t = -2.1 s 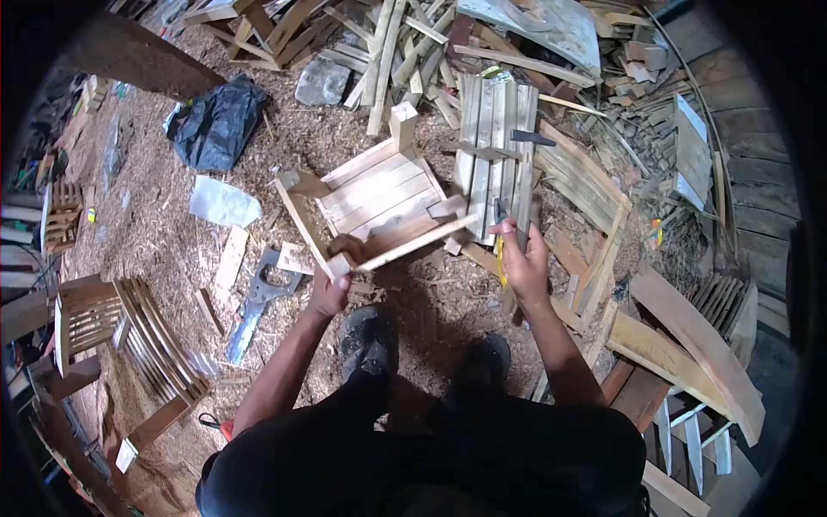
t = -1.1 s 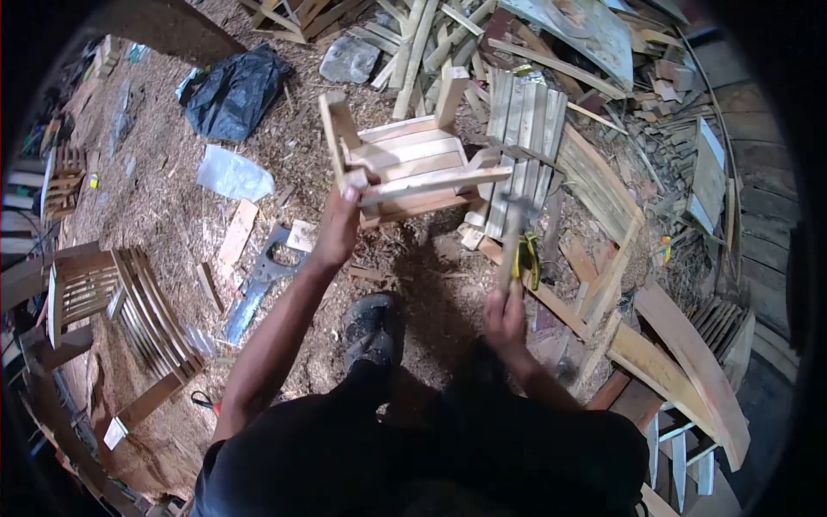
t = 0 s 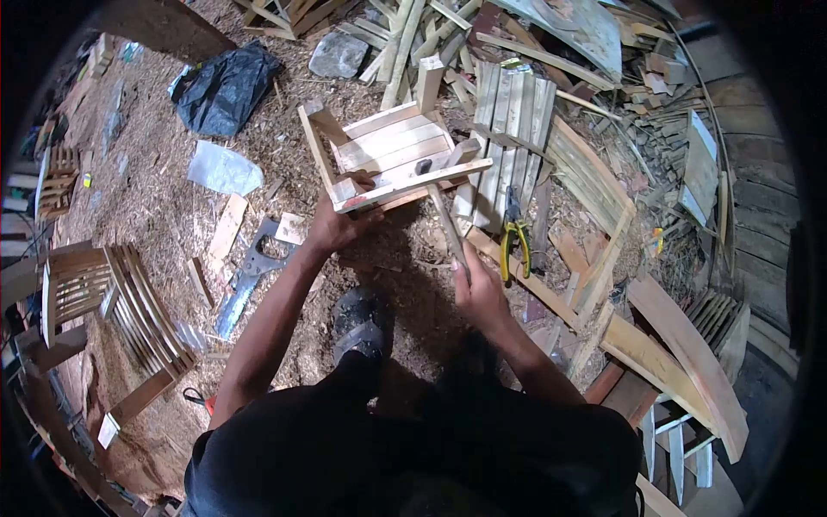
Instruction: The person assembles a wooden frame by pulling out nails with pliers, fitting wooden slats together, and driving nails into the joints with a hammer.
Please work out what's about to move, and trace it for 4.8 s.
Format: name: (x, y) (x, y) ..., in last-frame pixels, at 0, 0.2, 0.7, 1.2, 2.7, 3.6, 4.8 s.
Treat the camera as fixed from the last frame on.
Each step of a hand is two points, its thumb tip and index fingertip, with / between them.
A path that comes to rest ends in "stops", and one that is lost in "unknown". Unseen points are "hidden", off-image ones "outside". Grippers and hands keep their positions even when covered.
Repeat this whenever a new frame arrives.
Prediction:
small wooden chair frame: (392, 149) (392, 148) (395, 145) (399, 146) (399, 215) (441, 146) (405, 124)
hammer with wooden handle: (443, 215) (407, 223) (435, 226) (473, 253) (535, 160) (519, 175) (446, 241)
left hand: (381, 217)/(371, 189) (373, 217)/(367, 181) (352, 214)/(340, 171) (352, 159)/(362, 158) (332, 174)/(323, 171) (400, 216)/(401, 169) (349, 110)/(357, 144)
right hand: (459, 267)/(465, 239) (432, 276)/(437, 246) (455, 274)/(458, 252) (465, 292)/(476, 296) (472, 203)/(494, 198) (463, 214)/(477, 219) (447, 317)/(455, 300)

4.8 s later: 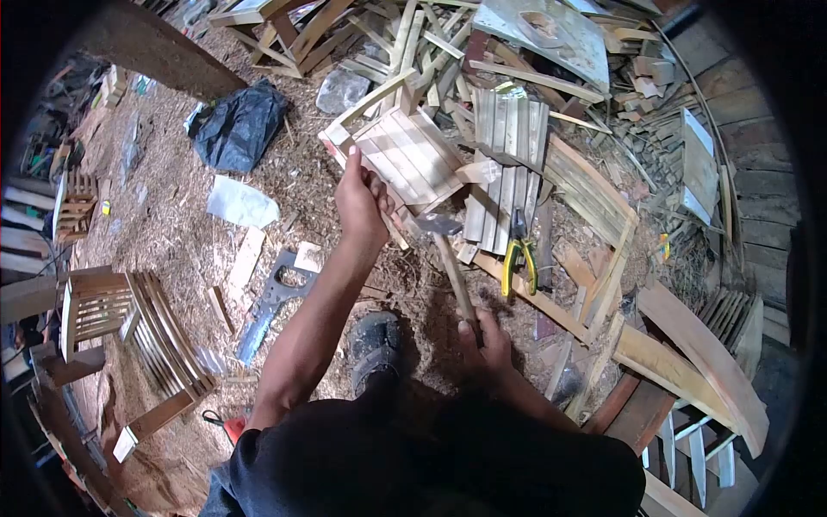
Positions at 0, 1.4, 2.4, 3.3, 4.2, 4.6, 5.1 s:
hammer with wooden handle: (451, 265) (407, 188) (469, 179) (440, 232) (442, 223) stops
yellow-green handled pliers: (518, 251) (518, 251) (518, 251) (518, 251) (520, 246) (452, 265) (426, 267)
left hand: (354, 147)/(364, 178) (340, 141)/(348, 173) (331, 141)/(346, 171) (327, 140)/(348, 169) (469, 274)/(472, 280) (319, 216)/(337, 243) (346, 177)/(369, 186)
right hand: (456, 337)/(463, 320) (415, 259)/(418, 248) (520, 241)/(502, 224) (469, 280)/(471, 256) (504, 259)/(523, 252) (442, 279)/(441, 256) (422, 289)/(420, 243)

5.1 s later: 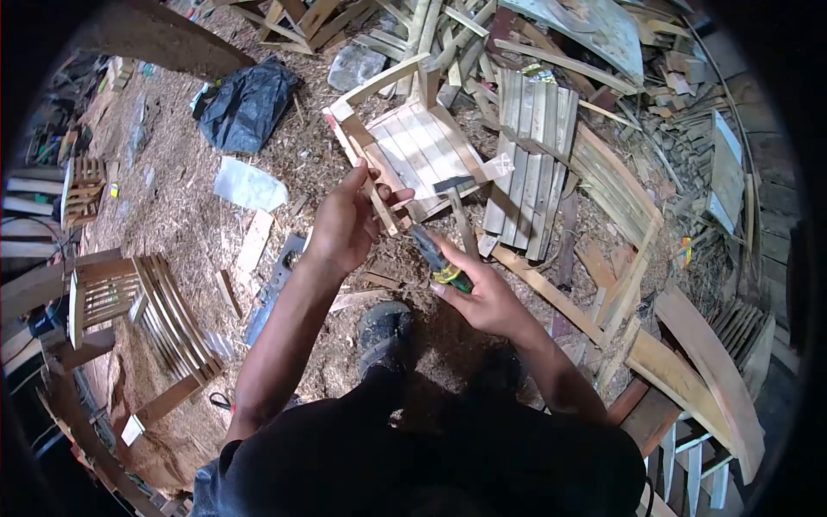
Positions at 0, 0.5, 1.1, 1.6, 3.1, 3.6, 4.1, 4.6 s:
yellow-green handled pliers: (441, 264) (437, 257) (423, 262) (420, 253) (398, 281) (487, 309) (442, 282) (432, 288)
left hand: (356, 163)/(381, 173) (346, 161)/(374, 178) (348, 159)/(376, 178) (351, 158)/(378, 179) (345, 152)/(372, 169) (347, 145)/(372, 166) (365, 147)/(382, 175) (374, 151)/(387, 181)
right hand: (435, 288)/(435, 238) (433, 284)/(430, 240) (431, 292)/(421, 237) (427, 277)/(418, 225) (436, 271)/(444, 233) (461, 281)/(454, 250) (446, 287)/(452, 236) (450, 283)/(465, 225)

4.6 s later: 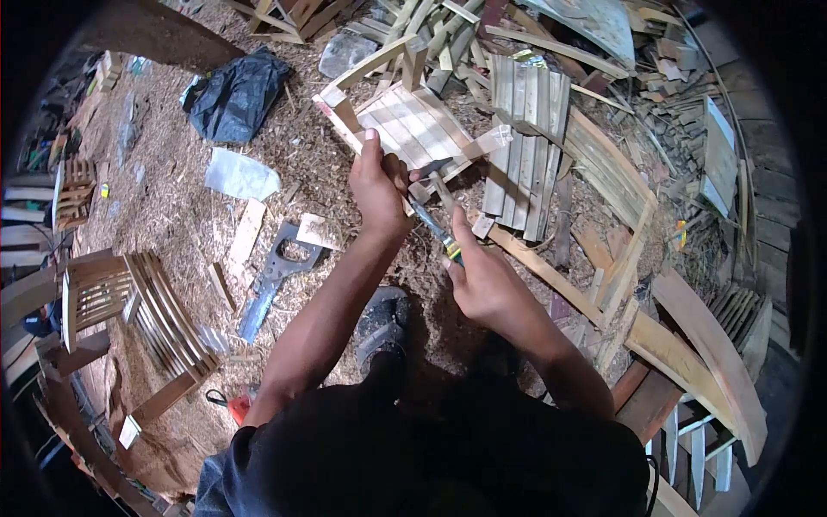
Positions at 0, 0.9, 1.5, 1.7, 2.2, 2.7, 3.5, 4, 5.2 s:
yellow-green handled pliers: (443, 238) (430, 243) (427, 227) (422, 225) (425, 222) (437, 227) (434, 229) (433, 224) (436, 230)
left hand: (368, 131)/(382, 161) (363, 132)/(372, 160) (362, 129)/(369, 155) (361, 127)/(367, 153) (362, 125)/(369, 145) (363, 123)/(373, 154) (358, 126)/(364, 154) stops
right hand: (449, 262)/(463, 203) (423, 265)/(435, 241) (422, 249)/(424, 208) (418, 242)/(422, 205) (418, 234)/(423, 200) (421, 246)/(423, 213) (419, 246)/(426, 214) (425, 240)/(431, 203) (422, 245)/(434, 212)

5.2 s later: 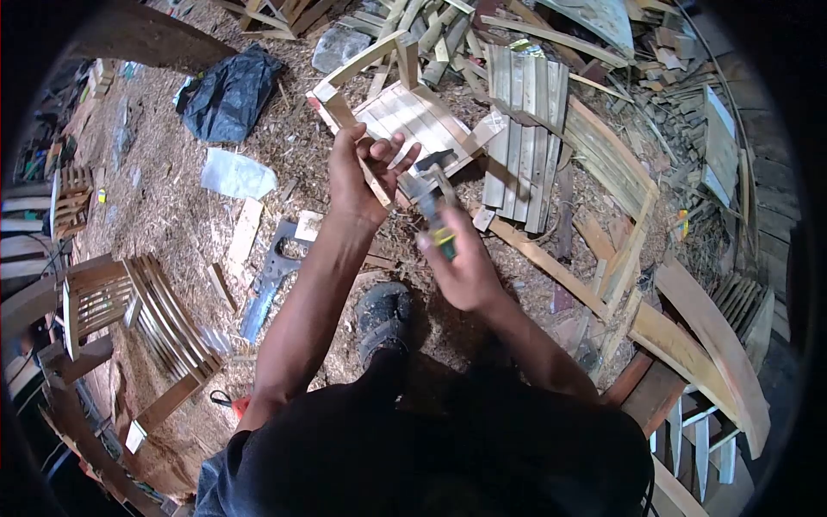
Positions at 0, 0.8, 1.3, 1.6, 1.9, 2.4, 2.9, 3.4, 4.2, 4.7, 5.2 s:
small wooden chair frame: (403, 124) (405, 123) (403, 128) (403, 128) (403, 128) (403, 128) (403, 128) (409, 121) (432, 119) (428, 120) (425, 122)
yellow-green handled pliers: (435, 225) (429, 236) (497, 216) (506, 201) (507, 198) (498, 216) (506, 243) (429, 276) (474, 212) (467, 208) (468, 209)
left hand: (359, 128)/(362, 148) (361, 126)/(372, 149) (466, 235)/(465, 233) (482, 223)/(483, 219) (481, 214)/(484, 208) (487, 220)/(488, 213) (384, 253)/(385, 244) (385, 167)/(401, 150) (430, 131)/(437, 112) (423, 136)/(437, 114) (433, 135)/(441, 114)
right hand: (422, 240)/(433, 206) (422, 250)/(428, 210) (496, 237)/(514, 207) (498, 235)/(500, 209) (497, 224)/(505, 203) (491, 253)/(513, 218) (491, 252)/(503, 238) (425, 295)/(432, 265) (473, 224)/(488, 204) (456, 226)/(469, 206) (454, 226)/(440, 221)

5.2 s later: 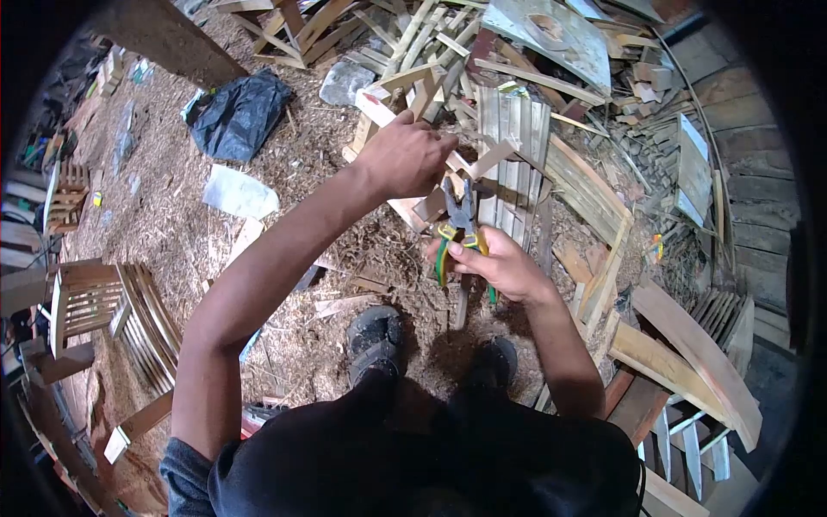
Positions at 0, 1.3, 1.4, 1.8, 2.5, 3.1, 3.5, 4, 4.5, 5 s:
small wooden chair frame: (426, 155) (407, 164) (407, 164) (407, 164) (422, 158) stops
yellow-green handled pliers: (461, 233) (435, 259) (437, 277) (429, 302) (451, 248) (464, 240) (461, 236) (453, 234) (436, 281) (433, 320)
left hand: (432, 168)/(439, 149) (414, 245)/(416, 240) (419, 263)/(422, 254) (388, 256)/(391, 234) (430, 161)/(407, 174) (446, 159)/(413, 173) (445, 159)/(406, 172) (438, 158)/(400, 171) (441, 156)/(412, 172) (421, 174)/(400, 180)
right hand: (449, 247)/(435, 244) (436, 288)/(454, 241) (434, 298)/(445, 271) (412, 322)/(405, 303) (439, 264)/(454, 264) (453, 261)/(462, 253) (451, 251)/(461, 247) (431, 254)/(445, 263) (460, 283)/(456, 273) (425, 229)/(447, 192)

